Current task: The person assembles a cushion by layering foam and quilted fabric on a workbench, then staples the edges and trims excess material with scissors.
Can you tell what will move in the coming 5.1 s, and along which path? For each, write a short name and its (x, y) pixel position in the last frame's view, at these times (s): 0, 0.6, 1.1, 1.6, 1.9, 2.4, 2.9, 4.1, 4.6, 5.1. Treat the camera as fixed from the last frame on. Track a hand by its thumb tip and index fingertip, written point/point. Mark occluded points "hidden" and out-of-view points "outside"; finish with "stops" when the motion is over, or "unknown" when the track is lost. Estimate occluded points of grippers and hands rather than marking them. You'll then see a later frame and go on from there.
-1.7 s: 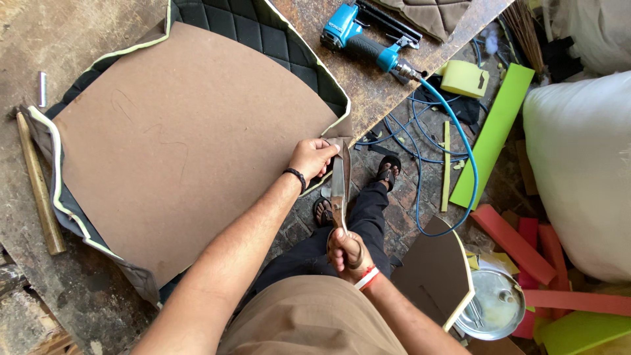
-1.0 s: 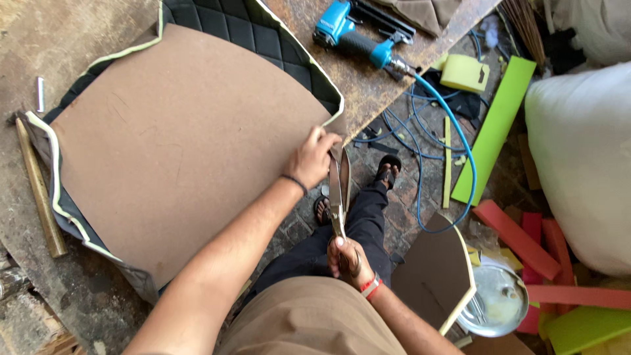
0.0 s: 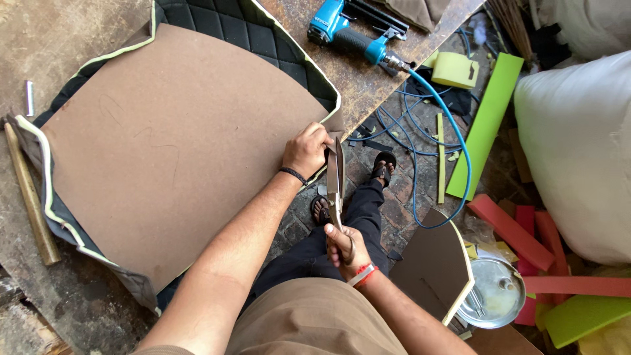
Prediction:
large metal scissors: (336, 202) (341, 200) (342, 203) (356, 196) (382, 182) (344, 156) (344, 134) (304, 60) (331, 62) (372, 104)
cushion board with quilted fabric cover: (177, 148) (179, 149) (180, 148) (175, 146) (177, 146) (169, 136) (167, 128) (174, 157) (177, 154) (162, 133)
left hand: (321, 140)/(326, 142) (321, 138)/(325, 143) (321, 138)/(324, 142) (324, 139)/(327, 143) (320, 143)/(325, 143) (310, 150)/(315, 151) (317, 173)/(320, 164) (304, 118)/(302, 120) (308, 118)/(304, 119) (325, 120)/(320, 115)
right hand: (329, 225)/(336, 244) (338, 224)/(347, 245) (337, 227)/(347, 248) (364, 218)/(375, 237) (401, 200)/(423, 216) (377, 165)/(379, 187) (367, 164)/(379, 175) (327, 30)/(315, 16) (361, 46)/(354, 32) (400, 113)/(408, 102)

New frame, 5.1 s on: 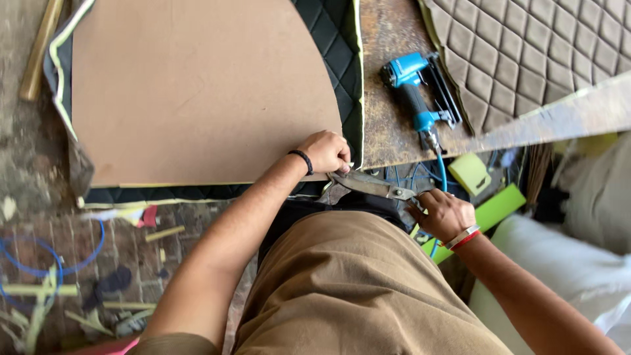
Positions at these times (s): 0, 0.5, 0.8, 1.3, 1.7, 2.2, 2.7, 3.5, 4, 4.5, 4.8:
large metal scissors: (392, 191) (368, 202) (410, 165) (487, 49) stops
blue pneumatic staple gun: (418, 91) (418, 91) (418, 91) (418, 91) (418, 91) (418, 91) (418, 91) (417, 79) (372, 164) (362, 164) (350, 165)
cushion board with quilted fabric cover: (207, 89) (204, 95) (208, 91) (207, 78) (210, 84) (210, 87) (208, 82) (203, 78) stops
left hand: (346, 170)/(345, 163) (357, 168)/(357, 164) (319, 128)/(317, 128) (319, 197)/(325, 171) (330, 159)/(334, 149) (341, 158)/(346, 116) (325, 175)/(348, 134) (338, 154)/(354, 131) (339, 153)/(357, 130) (340, 150)/(360, 130) (340, 148)/(359, 124)
right hand: (408, 208)/(420, 204) (391, 203)/(407, 202) (412, 182)/(429, 187) (465, 88)/(476, 84) (347, 185)/(341, 191) (329, 178)/(332, 194) (334, 161)/(329, 170) (399, 114)/(425, 80) (364, 201)/(373, 197) (359, 199)/(366, 201) (348, 198)/(357, 199)

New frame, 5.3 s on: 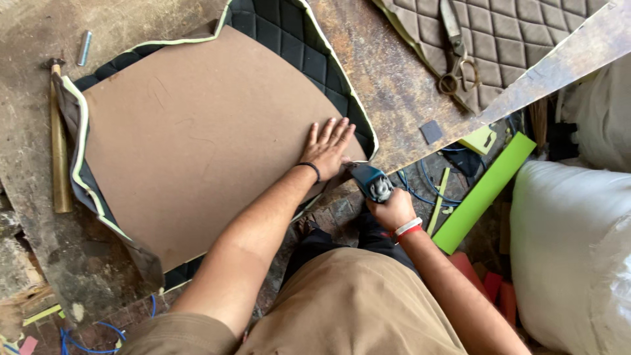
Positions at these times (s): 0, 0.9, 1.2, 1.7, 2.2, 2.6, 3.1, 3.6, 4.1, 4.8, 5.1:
large metal scissors: (456, 49) (456, 49) (456, 49) (456, 49) (456, 49) (456, 49) (456, 49) (456, 49) (456, 49) (456, 49) (454, 27)
blue pneumatic staple gun: (371, 181) (430, 113) (430, 113) (430, 113) (430, 113) (430, 113) (405, 136) (385, 170) (378, 163) (407, 95) (398, 98)
cushion board with quilted fabric cover: (209, 143) (212, 137) (213, 137) (219, 133) (213, 133) (204, 131) (202, 133) (202, 132) (200, 132) (195, 132) (190, 134)
left hand: (348, 158)/(352, 124) (360, 149)/(381, 140) (361, 164)/(363, 163) (368, 177)/(362, 174) (363, 174)/(359, 172) (337, 169)/(348, 173) (340, 166)/(347, 169) (344, 164)/(345, 168) (339, 152)/(339, 163) (353, 150)/(335, 111) (344, 170)/(330, 130)
right hand: (368, 200)/(377, 198) (362, 181)/(361, 173) (346, 183)/(348, 186) (351, 191)/(357, 184) (351, 193)/(360, 178) (388, 168)/(401, 147) (401, 169)/(410, 157) (395, 198)/(403, 191) (390, 190)/(398, 180) (416, 117)/(410, 97) (432, 74)/(444, 54)

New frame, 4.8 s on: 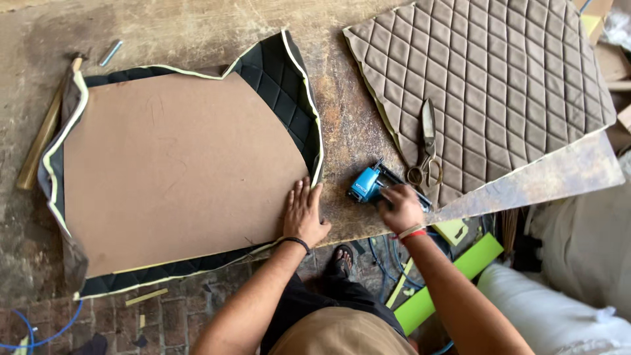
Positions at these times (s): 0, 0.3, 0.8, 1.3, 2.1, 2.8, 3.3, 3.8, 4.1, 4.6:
large metal scissors: (429, 148) (429, 145) (401, 182) (313, 183) (290, 131) (277, 104) (267, 85) (233, 61) (232, 78) (196, 148)
cushion board with quilted fabric cover: (182, 168) (177, 168) (174, 167) (182, 179) (188, 182) (184, 173) (177, 166) (169, 157) (160, 162) (160, 162)
large quilted fabric offcut: hidden hidden hidden hidden hidden (304, 101) (302, 93) (288, 77) (220, 122) (85, 198)
left hand: (325, 220)/(317, 181) (312, 237)/(308, 197) (293, 203)/(298, 197) (331, 150)/(331, 152) (325, 150)/(327, 152) (331, 138)/(333, 139) (344, 121)/(346, 123) (332, 106)/(334, 107) (202, 155)/(205, 147) (52, 239)/(42, 230)
right hand: (390, 205)/(388, 186) (414, 169)/(428, 155) (392, 200)/(397, 203) (323, 236)/(348, 241) (310, 198)/(330, 201) (318, 171)/(328, 168) (338, 127)/(344, 130) (326, 111)/(335, 111) (282, 134)/(302, 131) (275, 176)/(292, 187)

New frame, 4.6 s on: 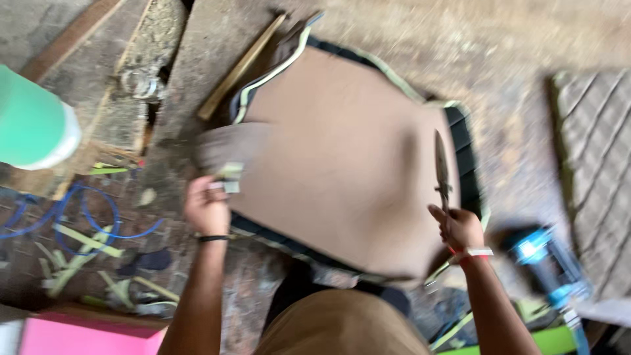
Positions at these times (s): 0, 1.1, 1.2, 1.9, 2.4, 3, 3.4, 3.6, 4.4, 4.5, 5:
large metal scissors: (443, 183) (323, 257) (319, 252) (301, 240) (305, 238) (300, 248) (304, 257) (307, 261) (312, 291) (308, 304) (252, 288)
cushion board with quilted fabric cover: (345, 158) (374, 175) (374, 173) (374, 163) (372, 160) (373, 157) (381, 162) (382, 162) (389, 191) stops
large quilted fabric offcut: (232, 150) (156, 172) stops
small grey fabric scrap: hidden hidden hidden hidden hidden hidden hidden hidden (244, 263) (241, 253) (233, 243)
left hand: (215, 186)/(212, 176) (266, 245)/(260, 245) (266, 245)/(259, 247) (264, 244)/(261, 247) (259, 243)/(256, 247) (258, 253)/(256, 254) (258, 258)/(254, 258) (257, 260)/(252, 260) (251, 262)/(248, 256) (247, 256)/(245, 250) (239, 248)/(236, 253)
right hand: (427, 207)/(436, 223) (343, 277)/(355, 282) (340, 268)/(354, 274) (322, 255)/(341, 253) (324, 256)/(339, 256) (323, 268)/(341, 261) (321, 280)/(340, 277) (322, 285)/(343, 283) (321, 329)/(333, 333) (315, 341)/(328, 348) (248, 317)/(246, 321)

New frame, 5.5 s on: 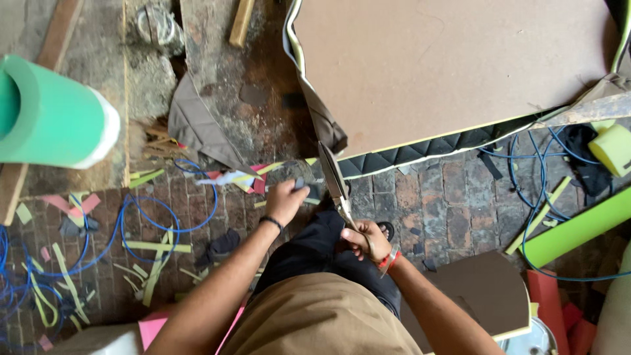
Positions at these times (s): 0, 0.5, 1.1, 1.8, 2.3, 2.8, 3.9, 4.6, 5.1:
large metal scissors: (339, 200) (333, 219) (321, 192) (320, 180) (330, 170) (408, 188) (384, 57) (378, 10) (363, 20)
cushion board with quilted fabric cover: (449, 64) (443, 64) (405, 81) (399, 84) (437, 51) (437, 51) (452, 32) (437, 32) (432, 35)
left hand: (305, 187)/(301, 192) (343, 154)/(330, 147) (338, 149)/(331, 147) (327, 140)/(322, 141) (312, 147)/(305, 151) (314, 135)/(309, 132) (304, 29)/(300, 3) (313, 27)/(309, 26) (310, 20)/(306, 21)
right hand: (345, 231)/(351, 241) (351, 242)/(332, 254) (335, 225)/(308, 229) (311, 205)/(305, 217) (316, 197)/(322, 212) (399, 210)/(405, 231) (391, 87)/(416, 79) (401, 19)/outside (392, 11)/(399, 2)

